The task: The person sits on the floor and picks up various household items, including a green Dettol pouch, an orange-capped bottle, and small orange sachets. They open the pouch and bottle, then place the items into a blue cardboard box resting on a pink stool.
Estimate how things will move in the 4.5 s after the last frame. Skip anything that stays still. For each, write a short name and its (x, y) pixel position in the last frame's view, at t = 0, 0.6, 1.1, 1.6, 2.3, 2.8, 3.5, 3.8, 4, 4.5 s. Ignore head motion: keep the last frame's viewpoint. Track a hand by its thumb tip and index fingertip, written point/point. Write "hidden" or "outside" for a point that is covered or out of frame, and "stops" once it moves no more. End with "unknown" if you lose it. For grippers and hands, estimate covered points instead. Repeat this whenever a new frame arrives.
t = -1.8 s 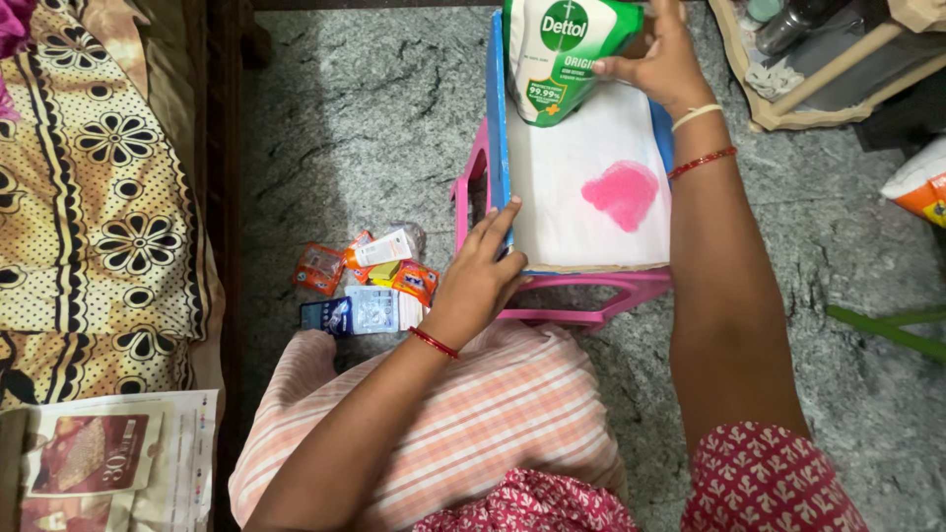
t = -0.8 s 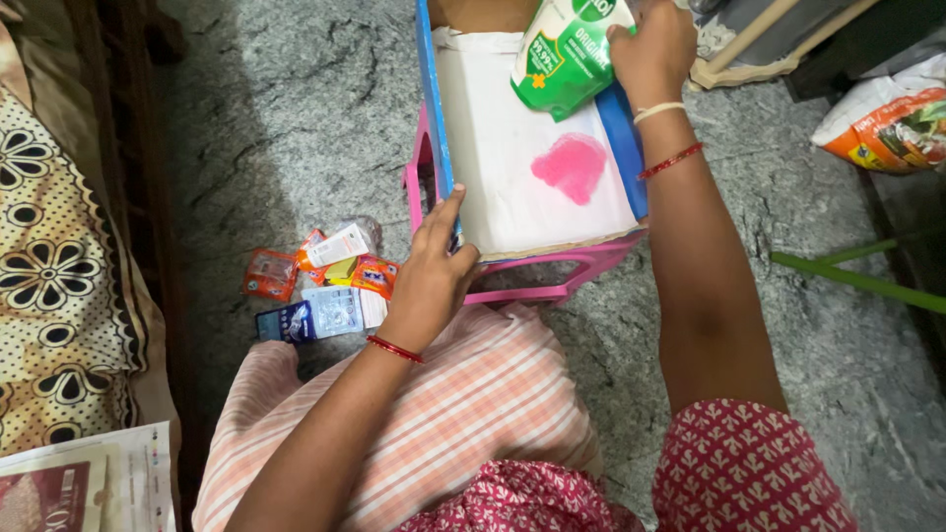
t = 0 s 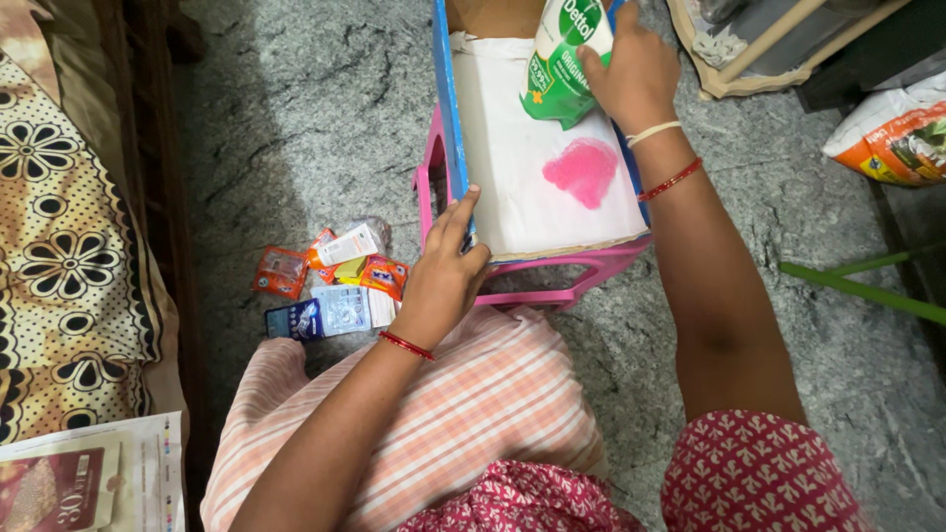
green and white Dettol pouch: (568, 56) (580, 47) (613, 48) (613, 45) (588, 92) stops
blue cardboard box: (541, 124) (546, 124) (548, 127) (554, 128) (563, 122) (542, 145) (537, 162) stops
pink mesh scrubber: (582, 171) (582, 171) (582, 171) (582, 171) (582, 171) (582, 171) (575, 225) (579, 247) (560, 281) (575, 251)
left hand: (491, 268)/(477, 262) (490, 267)/(473, 263) (486, 267)/(474, 262) (487, 267)/(483, 264) (482, 278)/(477, 268) (474, 313)/(475, 310) (521, 336)/(498, 263) (512, 280)/(509, 241) (524, 275)/(531, 255) (296, 180)/(292, 176)
right hand: (585, 54)/(630, 8) (523, 117)/(514, 85) (554, 103)/(541, 66) (548, 110)/(536, 92) (656, 188)/(646, 177) (646, 218)/(634, 202) (582, 238)/(575, 206) (585, 232)/(564, 213) (567, 250)/(541, 235) (594, 230)/(564, 211)

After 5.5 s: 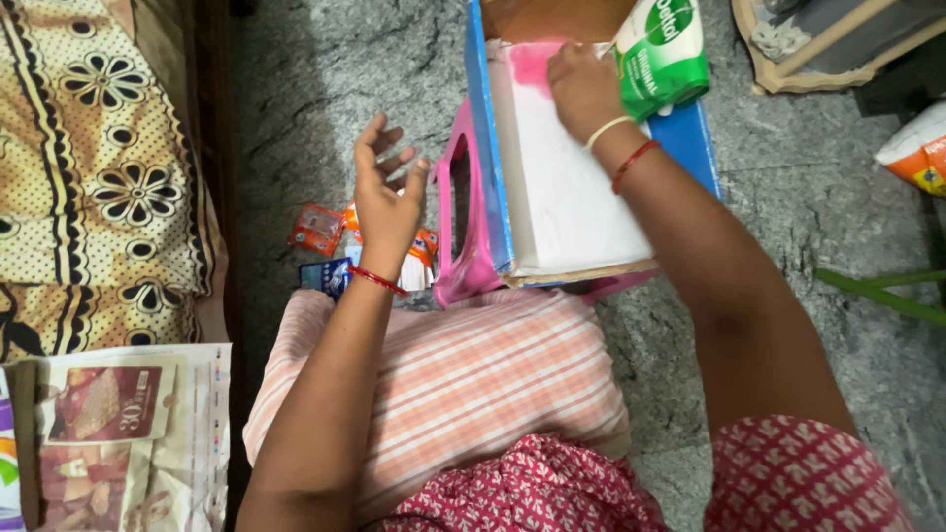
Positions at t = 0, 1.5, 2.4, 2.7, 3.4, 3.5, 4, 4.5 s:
white tube with orange cap: (384, 209) (384, 209) (384, 207) (354, 214) (319, 255) (320, 261) (326, 284) (340, 290)
left hand: (424, 162)/(381, 118) (344, 235)/(341, 227) (381, 239)/(371, 216) (370, 237)/(359, 211) (372, 257)/(342, 210) (362, 252)/(335, 207) (378, 254)/(354, 216) (371, 256)/(358, 210)
right hand: (561, 80)/(558, 66) (408, 273)/(413, 267) (397, 285)/(409, 263) (391, 284)/(402, 251) (358, 268)/(368, 204) (363, 276)/(358, 208) (367, 238)/(368, 231) (386, 220)/(388, 220)

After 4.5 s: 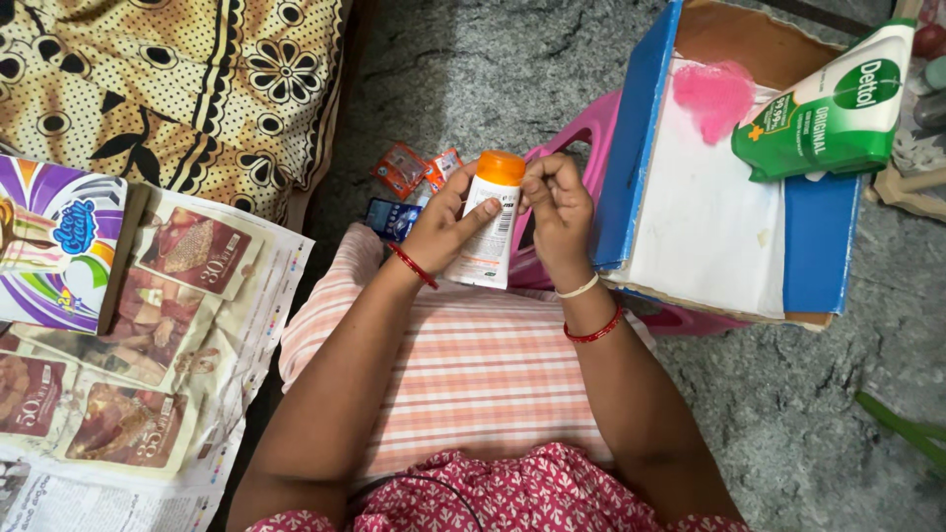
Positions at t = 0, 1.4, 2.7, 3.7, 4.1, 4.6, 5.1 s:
white tube with orange cap: (489, 220) (504, 208) (481, 192) (476, 170) (476, 169) (478, 177) (486, 193)
left hand: (498, 206)/(496, 162) (504, 214)/(504, 186) (525, 217)/(509, 172) (513, 193)/(508, 158) (497, 191)/(496, 171) (504, 205)/(499, 198) (506, 223)/(503, 210)
right hand: (529, 178)/(528, 179) (483, 191)/(521, 186) (548, 186)/(542, 141) (488, 208)/(508, 158) (482, 207)/(486, 189) (521, 201)/(510, 186) (535, 184)/(535, 175)

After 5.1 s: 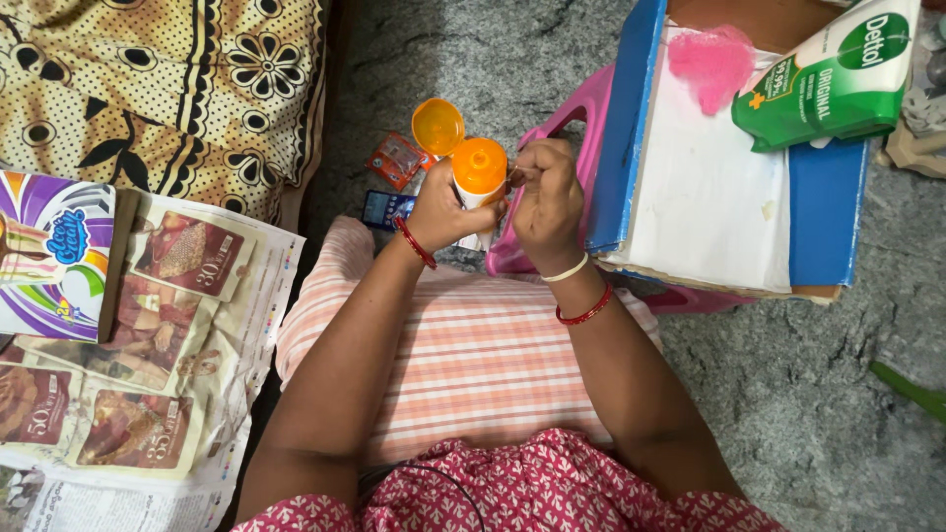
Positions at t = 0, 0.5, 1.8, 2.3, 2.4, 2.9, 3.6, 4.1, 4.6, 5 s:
white tube with orange cap: (479, 177) (471, 174) (481, 185) (475, 175) (473, 174) (479, 170) (481, 170) (479, 161) (473, 158) (508, 140)
left hand: (500, 207)/(497, 193) (496, 203)/(499, 181) (495, 221)/(494, 209) (495, 207)/(490, 196) (493, 206)/(491, 193) (505, 198)/(495, 167) (509, 191)/(498, 168) (508, 178)/(498, 160) (500, 182)/(493, 119) (489, 160)/(481, 118)
right hand: (529, 166)/(527, 156) (504, 172)/(508, 151) (509, 163)/(511, 153) (506, 170)/(498, 159) (504, 174)/(498, 165) (496, 177)/(504, 168) (495, 179)/(508, 170) (498, 164)/(514, 153) (451, 209)/(471, 141) (478, 161)/(525, 123)

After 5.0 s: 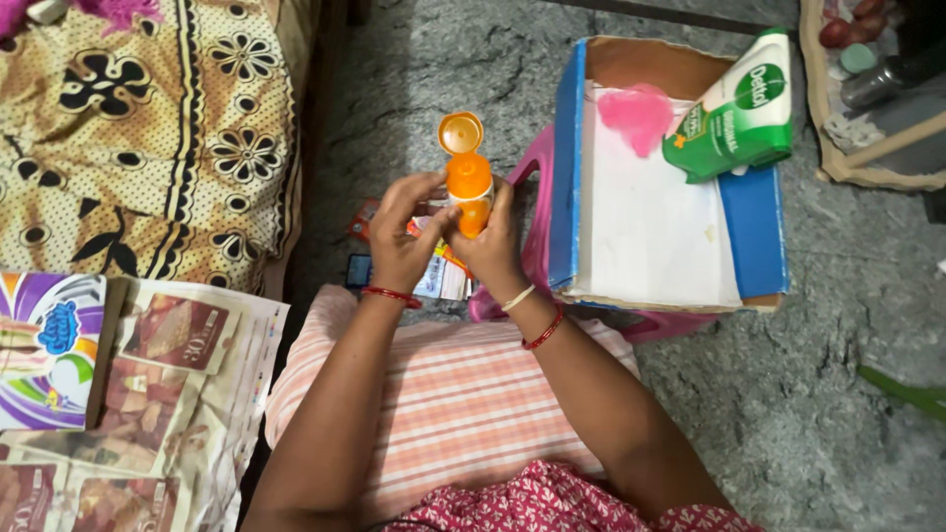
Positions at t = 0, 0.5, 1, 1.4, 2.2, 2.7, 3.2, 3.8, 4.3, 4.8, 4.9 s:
white tube with orange cap: (470, 192) (486, 192) (480, 197) (481, 201) (482, 219) (484, 223) (483, 227) (468, 206) stops
left hand: (453, 211)/(440, 177) (464, 180)/(457, 169) (451, 182)/(450, 172) (456, 202)/(447, 181) (477, 238)/(478, 185) (476, 241)/(481, 188) (472, 242)/(479, 193) (481, 226)/(472, 179) (485, 244)/(482, 200) (484, 236)/(470, 200) (485, 234)/(470, 192)
right hand: (446, 213)/(483, 176) (456, 208)/(500, 177) (455, 224)/(493, 181) (449, 218)/(500, 180) (466, 232)/(491, 191) (461, 234)/(495, 188) (460, 233)/(492, 192) (477, 239)/(503, 167) (458, 231)/(483, 180) (455, 228)/(469, 190) (458, 222)/(472, 183)

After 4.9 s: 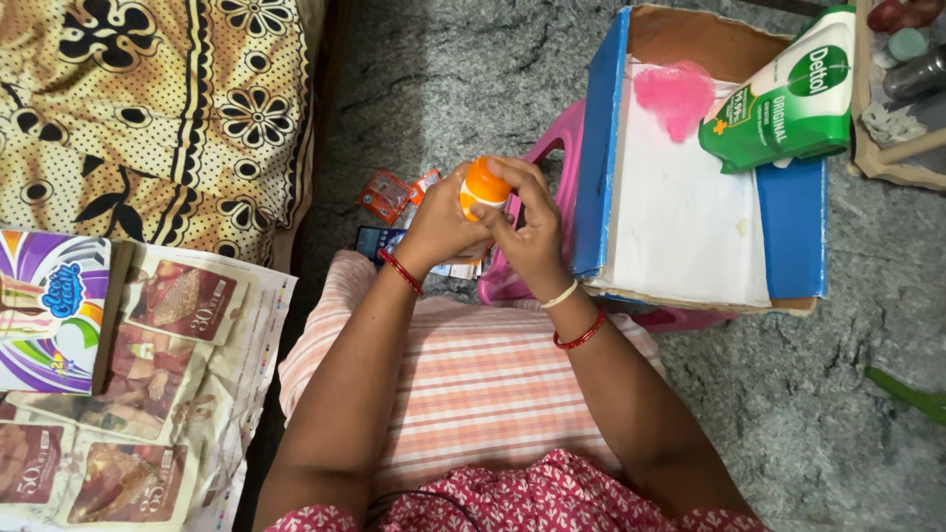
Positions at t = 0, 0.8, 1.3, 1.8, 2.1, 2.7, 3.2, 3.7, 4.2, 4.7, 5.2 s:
white tube with orange cap: (485, 191) (496, 183) (518, 180) (648, 169) (762, 58) (717, 59) (726, 55) (715, 64) (715, 62) (716, 58) (742, 40)
left hand: (504, 217)/(490, 172) (457, 175)/(508, 161) (471, 172)/(517, 156) (535, 202)/(557, 164) (608, 284)/(636, 227) (597, 285)/(625, 238) (598, 283)/(623, 239) unknown
right hand: (477, 205)/(494, 163) (476, 209)/(498, 176) (495, 206)/(526, 155) (613, 185)/(690, 134) (740, 44)/outside (713, 46)/(757, 15) (741, 34)/(774, 20) (707, 67)/(745, 28) (720, 53)/(754, 26) (720, 57)/(752, 22) (579, 144)/(607, 102)

